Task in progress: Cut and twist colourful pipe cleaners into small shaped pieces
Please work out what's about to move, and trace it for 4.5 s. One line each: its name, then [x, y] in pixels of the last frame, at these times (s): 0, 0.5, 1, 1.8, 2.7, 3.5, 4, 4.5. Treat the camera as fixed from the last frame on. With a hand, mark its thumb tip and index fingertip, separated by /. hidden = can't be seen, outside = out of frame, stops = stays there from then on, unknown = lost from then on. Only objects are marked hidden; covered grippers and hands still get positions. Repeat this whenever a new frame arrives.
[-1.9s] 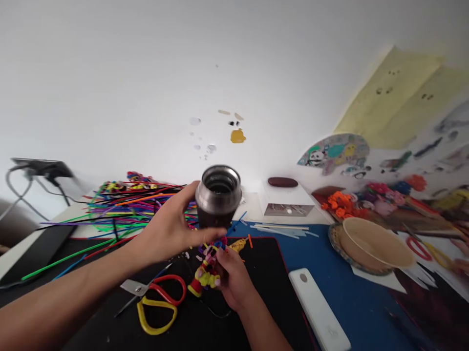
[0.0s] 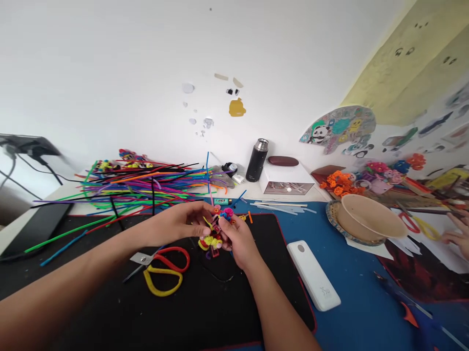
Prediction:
colourful pipe cleaner figure: [217, 230] [209, 234] [215, 209] [277, 180] [277, 189] stops
left hand: [213, 231]/[219, 218] [215, 232]/[218, 221] [216, 209]/[210, 199] [276, 180]/[276, 174] [275, 188]/[274, 182] [278, 183]/[277, 179] [279, 184]/[278, 178] [278, 184]/[274, 179]
right hand: [219, 216]/[217, 221] [211, 223]/[209, 223] [236, 205]/[225, 212] [190, 245]/[196, 242] [184, 262]/[193, 262] [183, 265]/[195, 267] [192, 247]/[204, 268] [189, 250]/[208, 268]

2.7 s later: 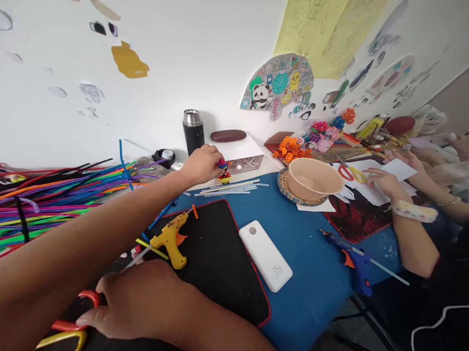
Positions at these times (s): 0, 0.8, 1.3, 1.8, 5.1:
right hand: [69, 326]/[106, 307] [74, 327]/[107, 313] [92, 291]/[123, 310] [82, 301]/[130, 306] outside/[37, 313]

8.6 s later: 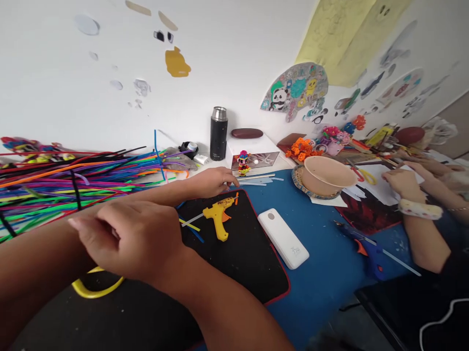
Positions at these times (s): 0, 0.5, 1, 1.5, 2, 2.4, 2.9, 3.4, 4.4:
short orange pipe cleaner piece: [237, 198] [236, 200] [226, 189] [211, 174] stops
left hand: [226, 187]/[237, 189] [233, 191]/[238, 195] [229, 182]/[229, 184] [118, 181]/[138, 167] outside outside outside outside [35, 218]/[54, 204]

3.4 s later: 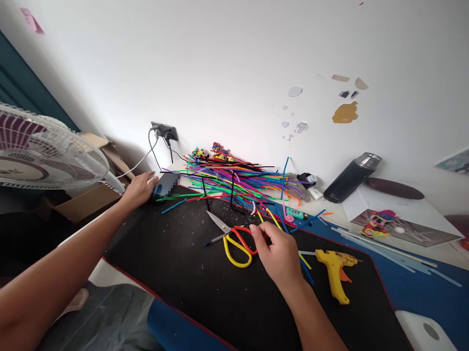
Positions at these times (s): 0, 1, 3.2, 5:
left hand: [158, 175]/[156, 176] [234, 197]/[238, 192] unknown
right hand: [253, 226]/[260, 244] [255, 226]/[262, 242] [306, 206]/[296, 223] [318, 205]/[302, 219]

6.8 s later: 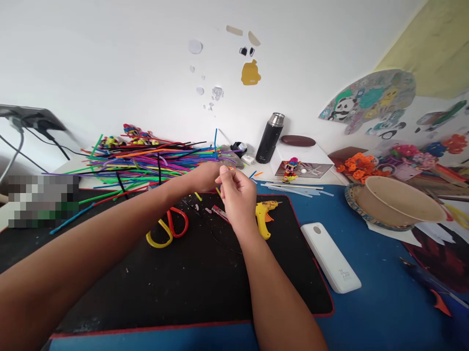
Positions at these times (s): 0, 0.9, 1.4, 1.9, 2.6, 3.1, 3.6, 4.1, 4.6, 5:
long magenta pipe cleaner: hidden hidden hidden hidden hidden hidden hidden [175, 142] [193, 183] [193, 191]
left hand: [223, 182]/[223, 185] [204, 203]/[207, 205] [217, 193]/[219, 198] [197, 205]/[199, 207] [203, 188]/[203, 192] [196, 181]/[204, 180] [174, 166]/[181, 167] [178, 144]/[183, 148] [188, 181]/[192, 184] [186, 194]/[192, 197]
right hand: [223, 165]/[218, 184] [214, 169]/[212, 188] [212, 170]/[211, 188] [209, 171]/[208, 190] [201, 178]/[204, 194] [197, 182]/[201, 200] [189, 190]/[197, 207] [183, 195]/[193, 211] [194, 182]/[198, 186] [191, 185]/[191, 192]

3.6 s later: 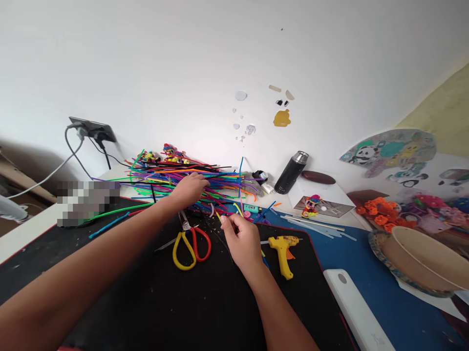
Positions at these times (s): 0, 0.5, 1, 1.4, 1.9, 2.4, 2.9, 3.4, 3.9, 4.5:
long magenta pipe cleaner: hidden [211, 168] [228, 210] [225, 217] [226, 211] [220, 208] [227, 219] [237, 222] [231, 226] [234, 225]
left hand: [203, 187]/[208, 188] [214, 170]/[216, 173] [225, 209]/[227, 211] [219, 220]/[222, 222] [227, 240]/[234, 238] [204, 199]/[206, 203] [218, 216]/[221, 223] [172, 208]/[180, 194] [170, 188]/[172, 189] [187, 249]/[199, 251]
right hand: [223, 216]/[225, 233] [216, 220]/[223, 237] [230, 210]/[228, 212] [226, 212]/[221, 217] [243, 205]/[240, 220] [239, 207]/[234, 219] [229, 211]/[224, 219] [242, 205]/[235, 224] [235, 207]/[228, 226] [236, 206]/[228, 227]

